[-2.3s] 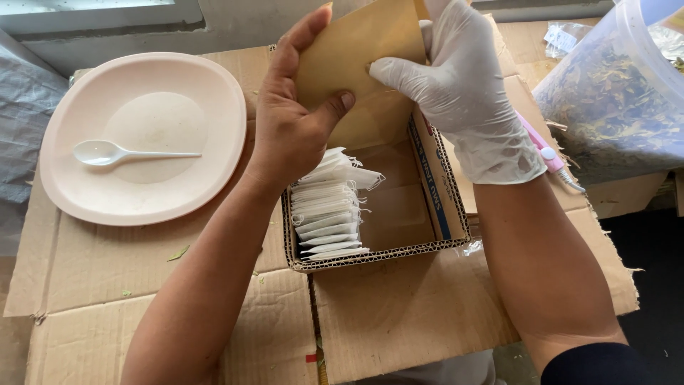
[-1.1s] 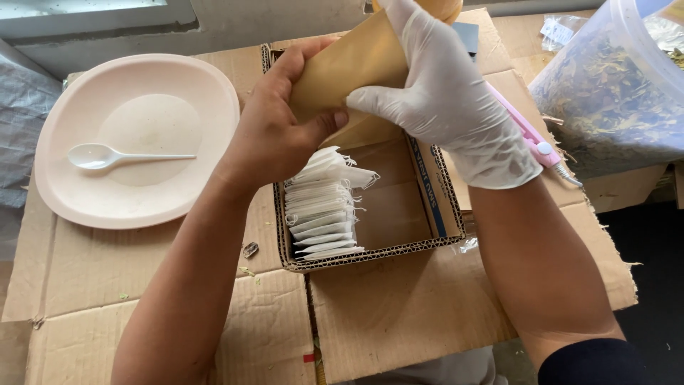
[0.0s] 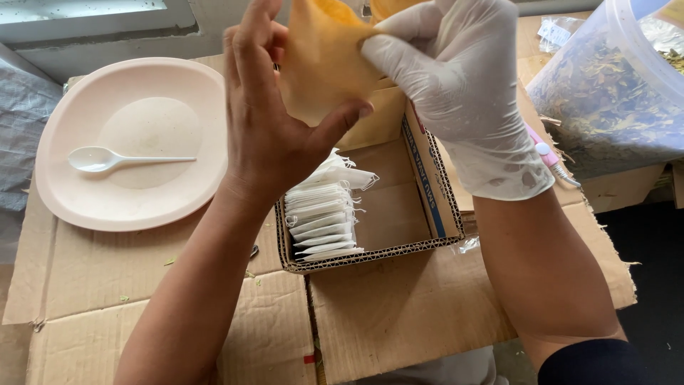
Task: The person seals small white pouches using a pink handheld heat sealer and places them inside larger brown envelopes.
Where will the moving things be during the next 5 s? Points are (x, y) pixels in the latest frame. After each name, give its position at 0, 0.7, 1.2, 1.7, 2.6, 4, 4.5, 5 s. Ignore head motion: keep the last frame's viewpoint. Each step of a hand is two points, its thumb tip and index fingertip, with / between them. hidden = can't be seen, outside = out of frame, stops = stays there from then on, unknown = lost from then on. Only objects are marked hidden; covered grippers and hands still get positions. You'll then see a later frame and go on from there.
brown paper envelope: (326, 62) (354, 108) (353, 99) (355, 95) (351, 93) (332, 65) (349, 67) (345, 85)
left hand: (373, 101)/(272, 3) (347, 104)/(323, 82) (366, 121)/(327, 83) (367, 136)/(335, 95) (358, 116)/(341, 64) (306, 64)/(318, 34) (359, 119)/(338, 67) (343, 132)/(339, 92)
right hand: (369, 43)/(366, 45) (371, 79)/(369, 74) (375, 82)/(362, 60) (370, 77)/(364, 53) (379, 69)/(393, 62) (346, 100)/(330, 36) (351, 83)/(349, 18) (383, 57)/(379, 34)

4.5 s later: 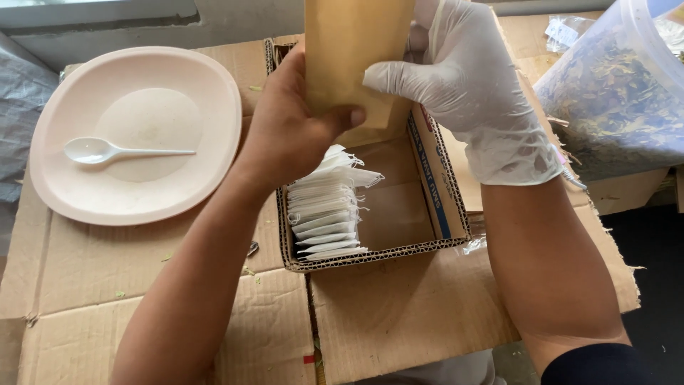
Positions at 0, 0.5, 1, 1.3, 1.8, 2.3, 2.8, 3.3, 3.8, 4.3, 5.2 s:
brown paper envelope: (355, 59) (350, 78) (367, 98) (365, 107) (367, 96) (378, 98) (362, 122) (372, 110) stops
small white tea pouch: (357, 178) (357, 178) (357, 178) (357, 178) (357, 178) (357, 178) (357, 178) (357, 178) (322, 167) stops
left hand: (364, 113)/(342, 59) (346, 127)/(343, 85) (347, 75)/(329, 64) (344, 80)/(340, 81) (342, 94)/(327, 73) (341, 106)/(328, 85) (340, 112)/(327, 90) (334, 109)/(324, 105) (310, 180)/(312, 160) (291, 184)/(290, 184) (305, 167)/(303, 159)
right hand: (357, 76)/(357, 6) (391, 49)/(388, 24) (394, 58)/(388, 52) (397, 72)/(380, 25) (406, 59)/(404, 42) (424, 70)/(397, 9) (388, 92)/(370, 43) (389, 131)/(377, 104) (347, 171)/(336, 174) (354, 167)/(340, 160) (362, 155)/(325, 138)

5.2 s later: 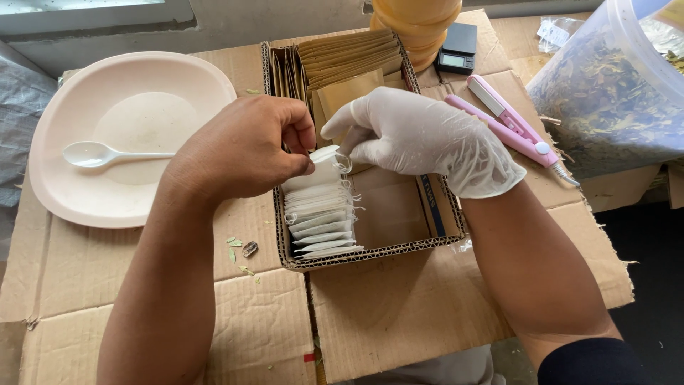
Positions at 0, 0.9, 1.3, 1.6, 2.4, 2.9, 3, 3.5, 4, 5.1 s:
brown paper envelope: (344, 98) (344, 98) (344, 98) (344, 98) (344, 98) (344, 98) (344, 98) (344, 98) (344, 98) (369, 111)
pink handheld heat sealer: (506, 124) (506, 124) (515, 119) (521, 116) (534, 109) (536, 107) (540, 102) (551, 71) (411, 77) (420, 65)
left hand: (304, 167)/(302, 159) (353, 136)/(361, 113) (359, 120)/(358, 90) (383, 106)/(381, 79) (556, 131)/(520, 100) (531, 119)/(517, 96) (509, 119)/(511, 84) (456, 91)/(463, 50) (324, 118)/(317, 96) (342, 99)/(335, 100)
right hand: (360, 155)/(325, 139) (386, 134)/(355, 120) (409, 107)/(388, 85) (428, 95)/(417, 78) (522, 136)/(532, 131) (537, 132)/(532, 113) (544, 124)/(536, 105) (507, 108)/(522, 49) (405, 109)/(390, 73) (411, 89)/(409, 76)

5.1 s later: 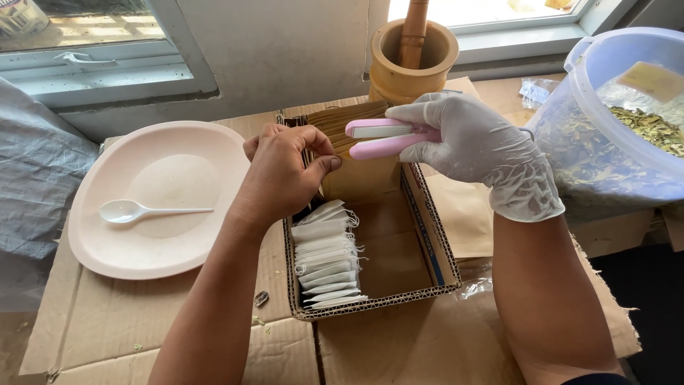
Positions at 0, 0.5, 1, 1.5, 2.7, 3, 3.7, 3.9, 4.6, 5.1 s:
pink handheld heat sealer: (401, 138) (401, 144) (385, 135) (390, 141) (370, 147) (372, 145) (370, 151) stops
left hand: (339, 163)/(332, 163) (336, 157)/(331, 158) (349, 165)/(340, 154) (353, 163)/(342, 168) (354, 164)/(351, 151) (356, 168)/(348, 162) (362, 166)/(348, 157) (356, 163)/(344, 157) (357, 174)/(334, 119) (353, 169)/(342, 136)
right hand: (397, 155)/(395, 143) (406, 161)/(414, 155) (393, 147)/(377, 131) (392, 151)/(378, 136) (381, 150)/(370, 147) (382, 149)/(368, 148) (381, 153)/(365, 151) (383, 152)/(368, 150) (380, 153)/(367, 146) (378, 155)/(364, 146)

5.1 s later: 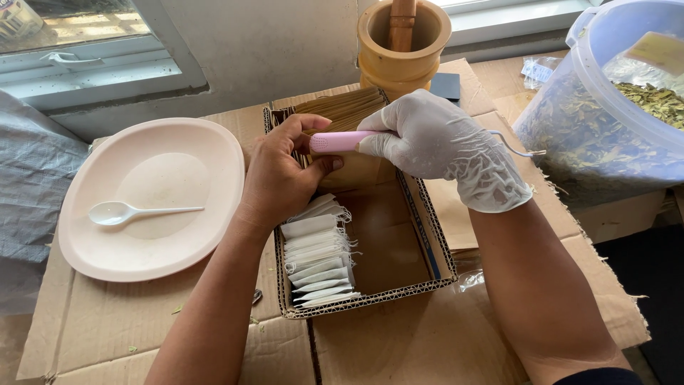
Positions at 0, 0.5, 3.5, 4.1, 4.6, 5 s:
left hand: (341, 161)/(328, 126) (343, 160)/(333, 133) (352, 167)/(343, 133) (349, 176)/(334, 126) (344, 169)/(336, 127) (343, 148)/(341, 129)

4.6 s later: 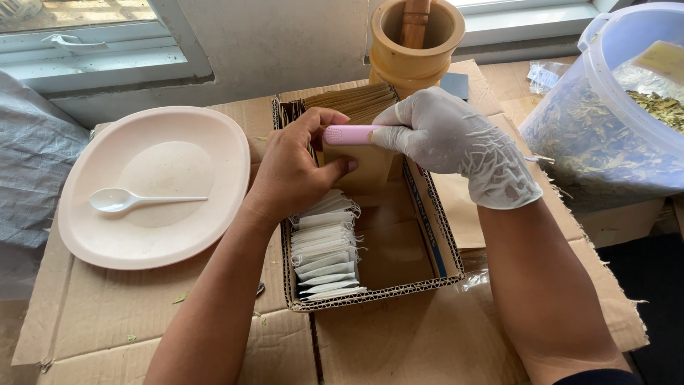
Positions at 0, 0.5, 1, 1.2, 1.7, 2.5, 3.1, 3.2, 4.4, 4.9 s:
left hand: (352, 163)/(346, 121) (353, 142)/(352, 123) (346, 136)/(350, 122) (346, 136)/(344, 110) (342, 138)/(325, 99) stops

